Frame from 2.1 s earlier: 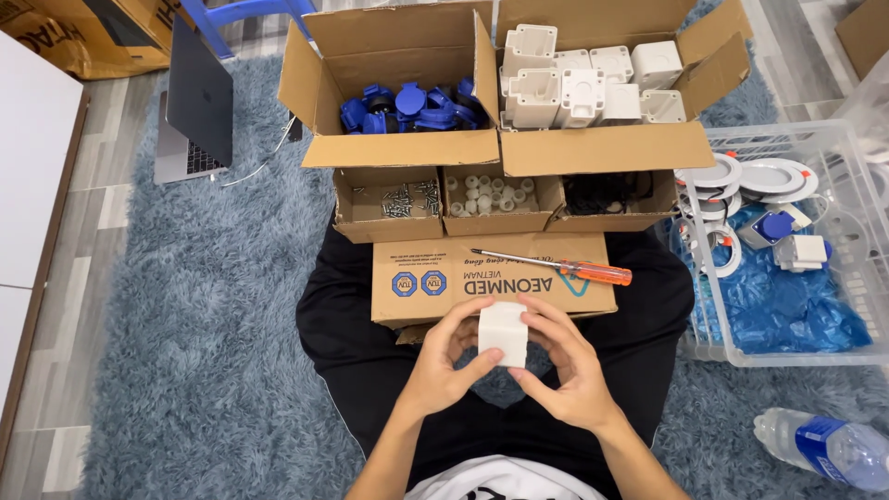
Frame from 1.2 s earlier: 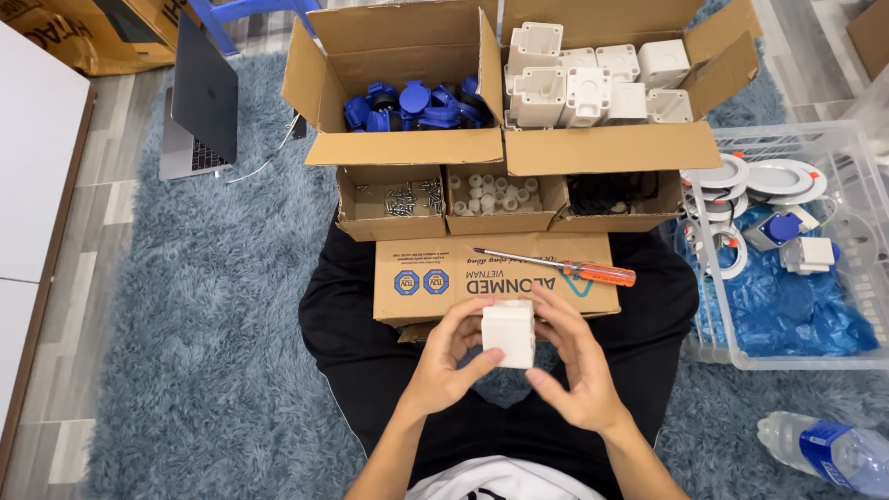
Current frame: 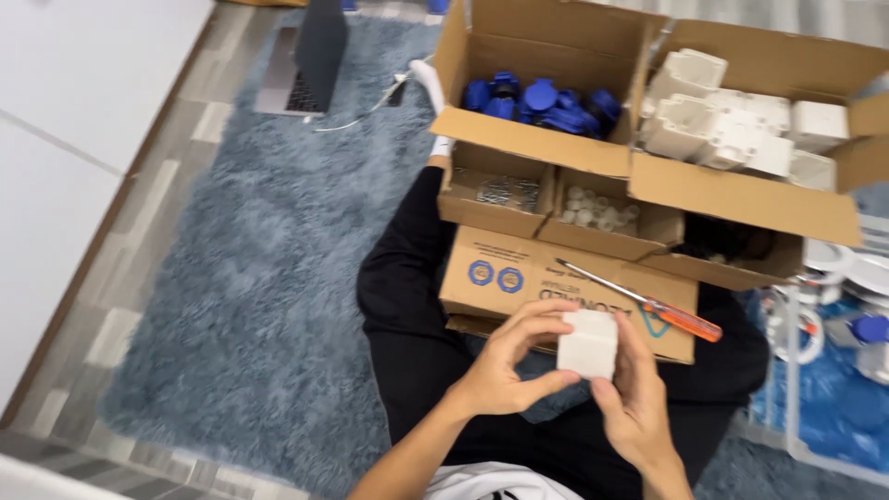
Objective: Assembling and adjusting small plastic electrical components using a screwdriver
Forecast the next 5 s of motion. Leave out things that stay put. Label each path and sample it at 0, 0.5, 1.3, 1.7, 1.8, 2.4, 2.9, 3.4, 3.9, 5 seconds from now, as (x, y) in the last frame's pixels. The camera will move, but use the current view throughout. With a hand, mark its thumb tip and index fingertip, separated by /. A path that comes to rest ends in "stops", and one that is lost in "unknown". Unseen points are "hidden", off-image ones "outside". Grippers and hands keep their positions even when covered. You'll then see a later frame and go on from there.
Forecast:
white plastic socket housing: (588, 344) (592, 342) (593, 356) (596, 357) (601, 351) (804, 71) (751, 89) stops
white socket with blue cap: (875, 362) (875, 362) (875, 362) (875, 362) (875, 362) (875, 362) (875, 362) (875, 362) outside (849, 363)
left hand: (573, 376)/(572, 332) (583, 370)/(582, 322) (600, 400)/(577, 330) (594, 396)/(576, 332) (589, 384)/(571, 322) (583, 360)/(576, 327) (580, 361)/(575, 326) (583, 362)/(580, 326) (577, 359)/(578, 323) (595, 352)/(591, 326)
right hand: (595, 380)/(616, 318) (589, 378)/(624, 323) (601, 379)/(623, 338) (603, 392)/(633, 346) (603, 389)/(643, 337) (790, 100)/(834, 52) (824, 101)/(850, 67) outside (873, 359)/outside (825, 384)/outside

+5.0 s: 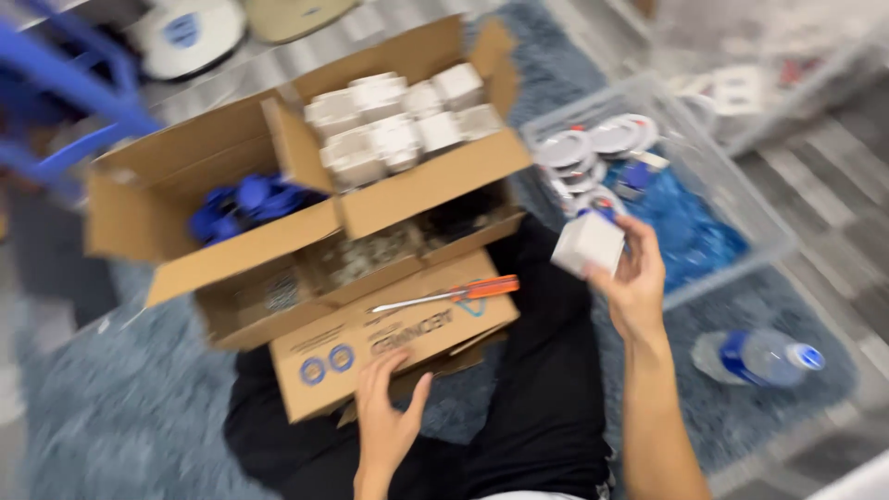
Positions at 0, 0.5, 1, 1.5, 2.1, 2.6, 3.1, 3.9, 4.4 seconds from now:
white socket with blue cap: (589, 242) (396, 356) (393, 348) stops
left hand: (426, 375)/(411, 355) (408, 375)/(371, 324) (396, 363)/(384, 332) (395, 347)/(389, 333) (388, 355)/(396, 336) (407, 343)/(390, 333) (389, 352)/(396, 340) (395, 349)/(396, 335) (396, 355)/(395, 339)
right hand: (585, 270)/(617, 221) (420, 382)/(373, 327) (401, 366)/(380, 326) stops

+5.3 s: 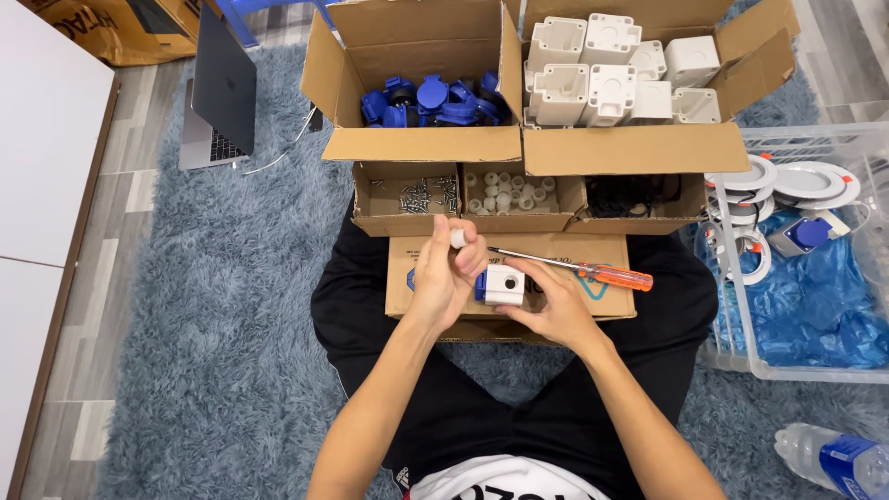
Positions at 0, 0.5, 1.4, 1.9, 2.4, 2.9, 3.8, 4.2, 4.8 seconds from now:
orange-handled screwdriver: (592, 272) (592, 272) (592, 272) (585, 276) (632, 307) (628, 329) (620, 324) stops
left hand: (437, 220)/(475, 234) (492, 214)/(491, 207) (520, 279)/(534, 284) (486, 319)/(510, 300) (498, 315)/(490, 260) (511, 298)/(502, 254) stops
right hand: (502, 309)/(504, 259) (500, 308)/(504, 258) (501, 311)/(512, 266) (597, 294)/(609, 265) (651, 324)/(658, 307) (665, 343)/(658, 329) (646, 333)/(641, 319) (639, 346)/(643, 335) (641, 333)/(636, 322)

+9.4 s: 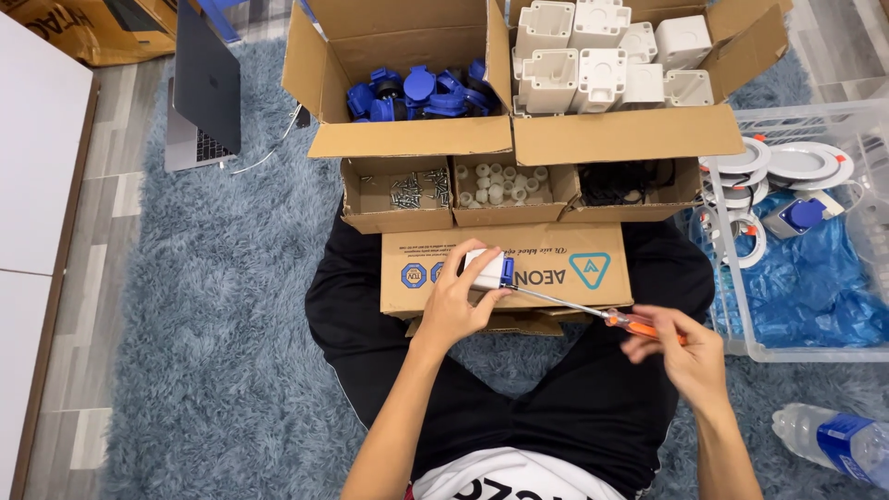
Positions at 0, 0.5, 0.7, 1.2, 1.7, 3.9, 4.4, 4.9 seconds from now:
orange-handled screwdriver: (620, 319) (620, 317) (619, 318) (619, 317) (622, 317) (636, 313) stops
right hand: (651, 319)/(635, 309) (639, 337)/(642, 312) (649, 319)/(635, 312) (646, 325)/(637, 311) (644, 333)/(640, 320) (656, 337)/(662, 338) (655, 335)/(660, 338) (658, 340)/(664, 344)

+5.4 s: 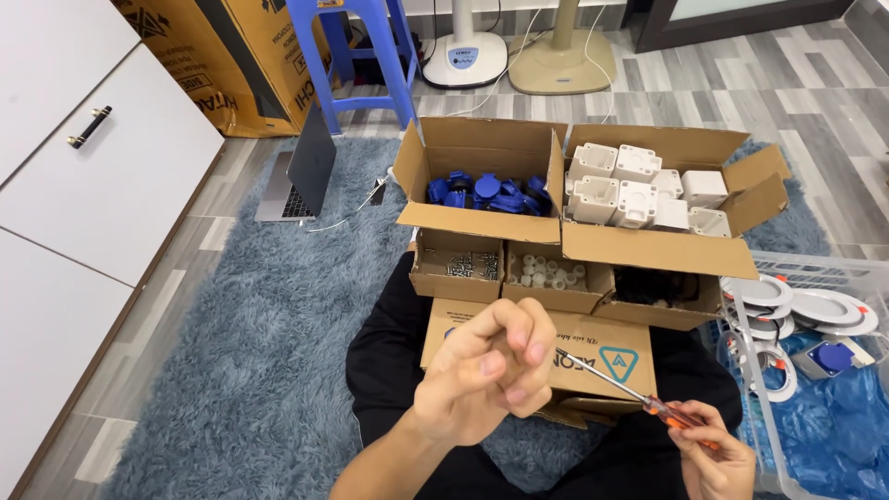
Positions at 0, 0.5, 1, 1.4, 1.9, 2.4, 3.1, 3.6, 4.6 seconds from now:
orange-handled screwdriver: (657, 407) (662, 405) (669, 397) (667, 398) (668, 395) (662, 398) (644, 401) (641, 404) (639, 408)
left hand: (501, 361)/(516, 353) (504, 325)/(508, 336) (502, 312)/(510, 315) (511, 318)/(512, 320) (519, 329)/(527, 311) (535, 361)/(532, 323) (533, 370)/(539, 331) (539, 371)/(543, 338) (538, 370)/(542, 339)
right hand: (675, 437)/(682, 438) (681, 437)/(687, 435) (694, 428)/(697, 418) (698, 421)/(696, 406) (700, 419)/(698, 402) (706, 415)/(702, 406) (684, 415)/(680, 406) (676, 408)/(668, 405) (672, 406)/(656, 406)

